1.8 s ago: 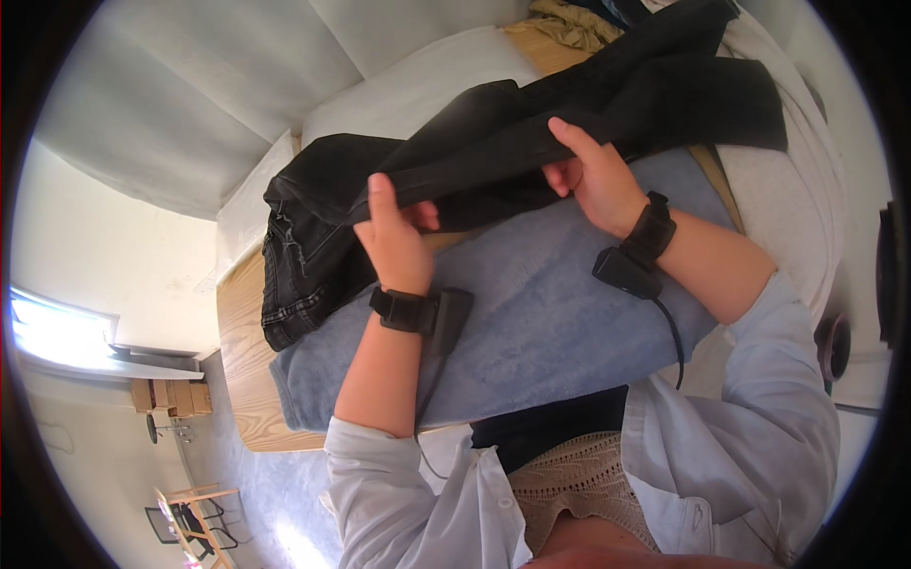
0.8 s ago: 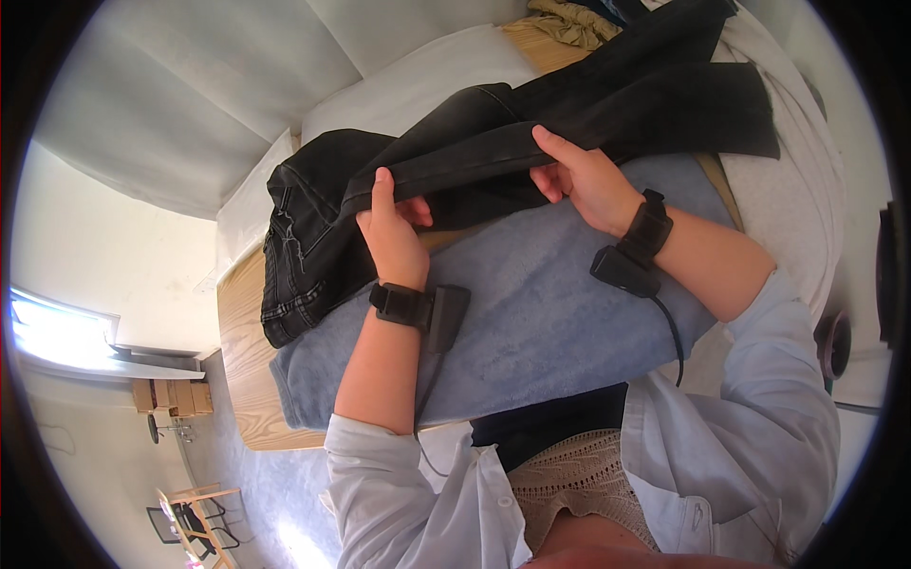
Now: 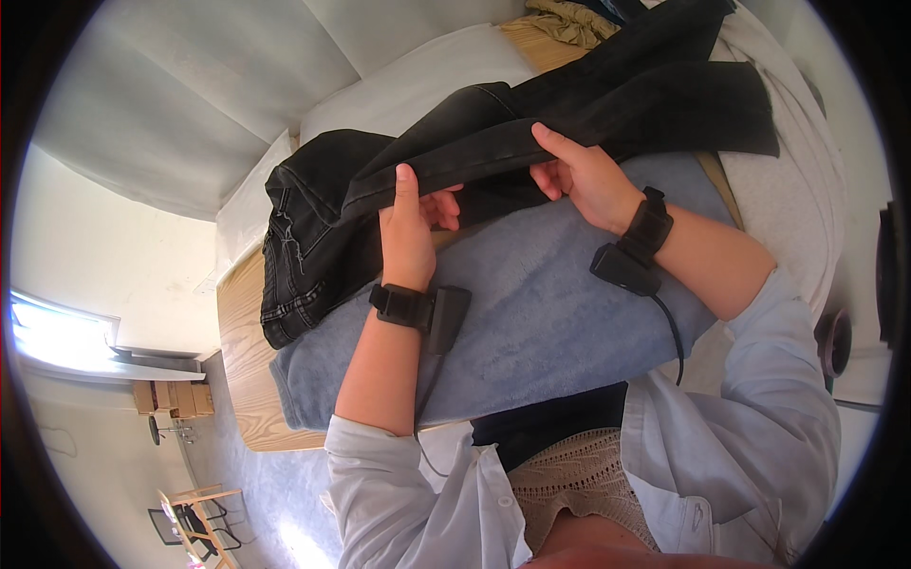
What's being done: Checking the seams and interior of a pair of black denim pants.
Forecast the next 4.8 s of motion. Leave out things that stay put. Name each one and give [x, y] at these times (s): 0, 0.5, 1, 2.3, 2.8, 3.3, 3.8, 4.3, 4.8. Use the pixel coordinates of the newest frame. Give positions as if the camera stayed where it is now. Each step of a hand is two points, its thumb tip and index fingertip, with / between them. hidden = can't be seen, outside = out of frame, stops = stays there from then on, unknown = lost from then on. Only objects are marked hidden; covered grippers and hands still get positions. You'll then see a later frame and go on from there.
left hand: [397, 165]/[453, 185] [419, 166]/[459, 185] [396, 169]/[434, 180] [360, 186]/[386, 181] [380, 173]/[403, 172] [354, 182]/[375, 175] [391, 169]/[415, 175] [370, 172]/[409, 174] [389, 174]/[424, 181]
right hand: [538, 125]/[529, 156] [537, 129]/[527, 156] [539, 125]/[520, 163] [544, 120]/[545, 161] [552, 120]/[541, 152] [538, 121]/[520, 171] [534, 128]/[516, 175] [544, 118]/[532, 148] [543, 121]/[528, 152]

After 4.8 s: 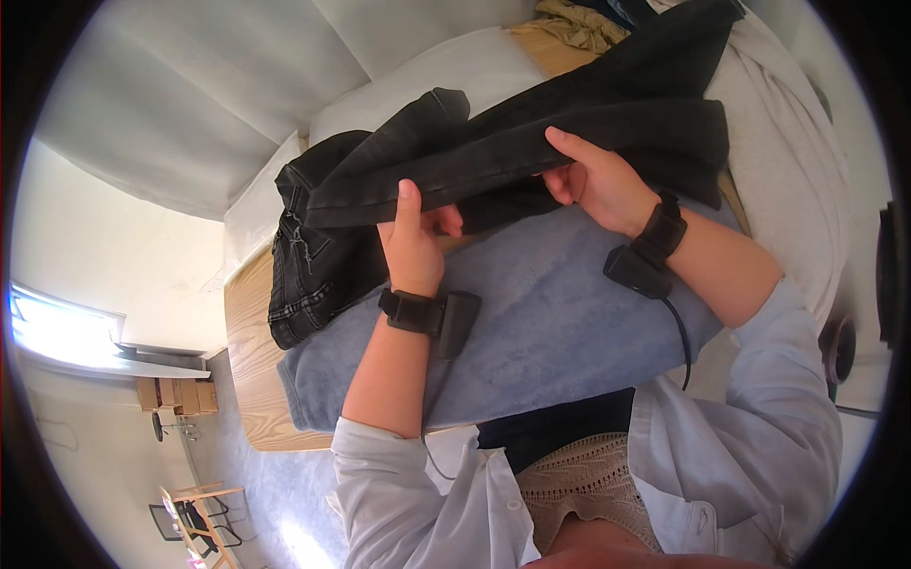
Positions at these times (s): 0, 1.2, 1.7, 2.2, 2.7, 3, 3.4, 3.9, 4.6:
left hand: [401, 177]/[436, 184] [365, 182]/[396, 181] [384, 176]/[432, 186] [404, 174]/[449, 186] [387, 181]/[419, 186] [399, 178]/[444, 194] [386, 187]/[429, 185] [377, 186]/[428, 187] [386, 180]/[442, 194]
right hand: [555, 126]/[539, 158] [548, 139]/[552, 162] [547, 139]/[556, 169] [544, 142]/[553, 172] [544, 145]/[526, 182] [544, 145]/[525, 182] [557, 133]/[533, 169] [548, 139]/[525, 177] [543, 148]/[518, 194]

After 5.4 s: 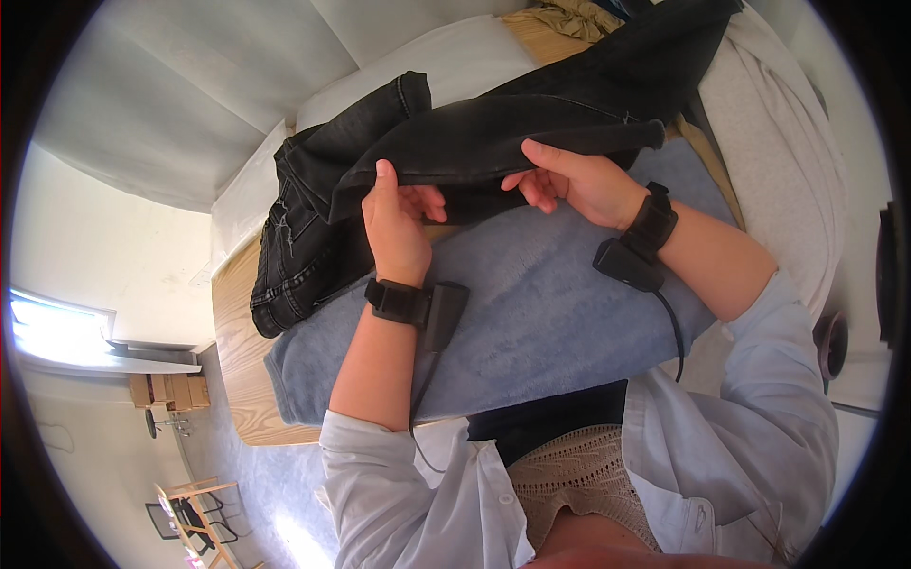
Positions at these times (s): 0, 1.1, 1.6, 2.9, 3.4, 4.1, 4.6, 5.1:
left hand: [377, 161]/[432, 181] [386, 159]/[430, 179] [343, 163]/[387, 161] [364, 158]/[407, 191] [392, 161]/[431, 197] [404, 163]/[437, 210] [400, 161]/[432, 214] [412, 159]/[440, 221]
right hand: [528, 139]/[510, 187] [530, 142]/[532, 177] [519, 203]/[504, 219] [526, 248]/[494, 246] [523, 236]/[496, 251] [519, 215]/[496, 247] [517, 209]/[495, 238] [517, 212]/[501, 246]

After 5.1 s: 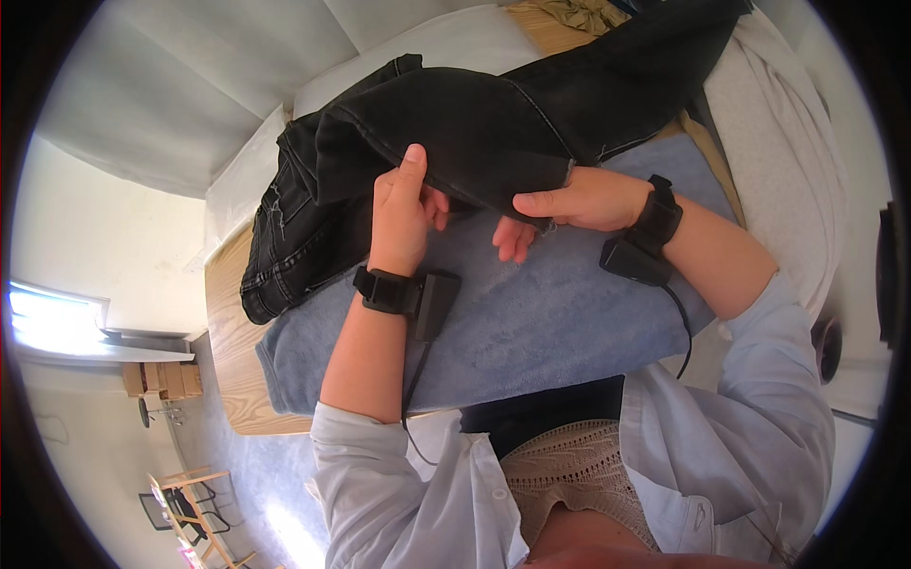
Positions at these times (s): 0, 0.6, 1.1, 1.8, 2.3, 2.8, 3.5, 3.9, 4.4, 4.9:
left hand: [410, 143]/[437, 207] [442, 156]/[452, 204] [448, 162]/[455, 221] [452, 162]/[463, 213] [464, 171]/[474, 221] [472, 169]/[484, 227] [470, 170]/[481, 226] [488, 187]/[491, 227] [494, 196]/[493, 223] [500, 206]/[495, 231]
right hand: [516, 199]/[499, 234] [523, 226]/[489, 221] [516, 199]/[491, 221] [513, 181]/[491, 217] [513, 182]/[500, 231] [511, 175]/[503, 235] [511, 168]/[500, 235] [511, 167]/[501, 232] [509, 172]/[502, 233] [545, 99]/[516, 116]

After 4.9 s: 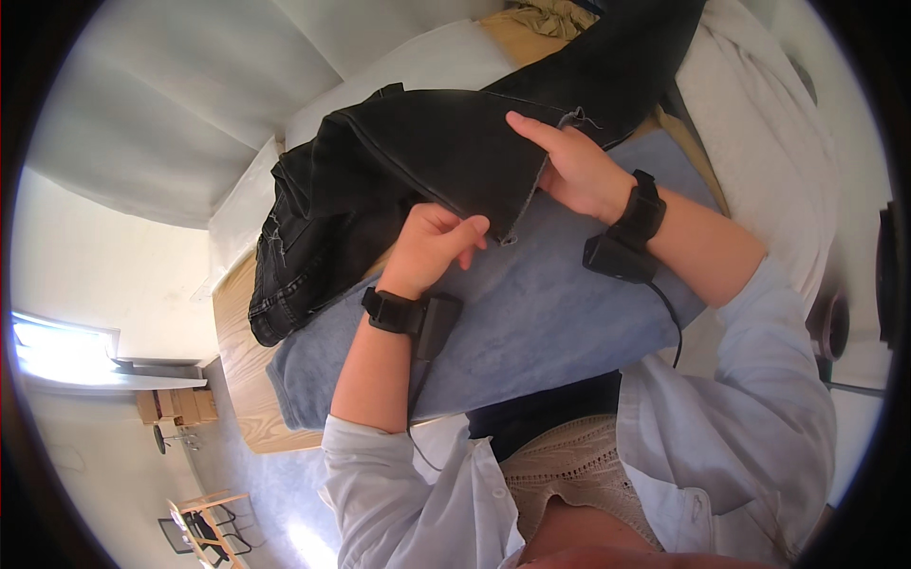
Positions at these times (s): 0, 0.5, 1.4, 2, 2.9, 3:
black denim pants: [448, 148] [475, 127] [582, 172] [494, 245] [466, 163] [456, 157]
left hand: [484, 221]/[481, 245] [410, 200]/[424, 214] [286, 198]/[292, 166] [237, 408]/[236, 376] [268, 306]/[273, 256] [266, 303]/[272, 257]
right hand: [517, 115]/[492, 134] [622, 47]/[595, 44] unknown

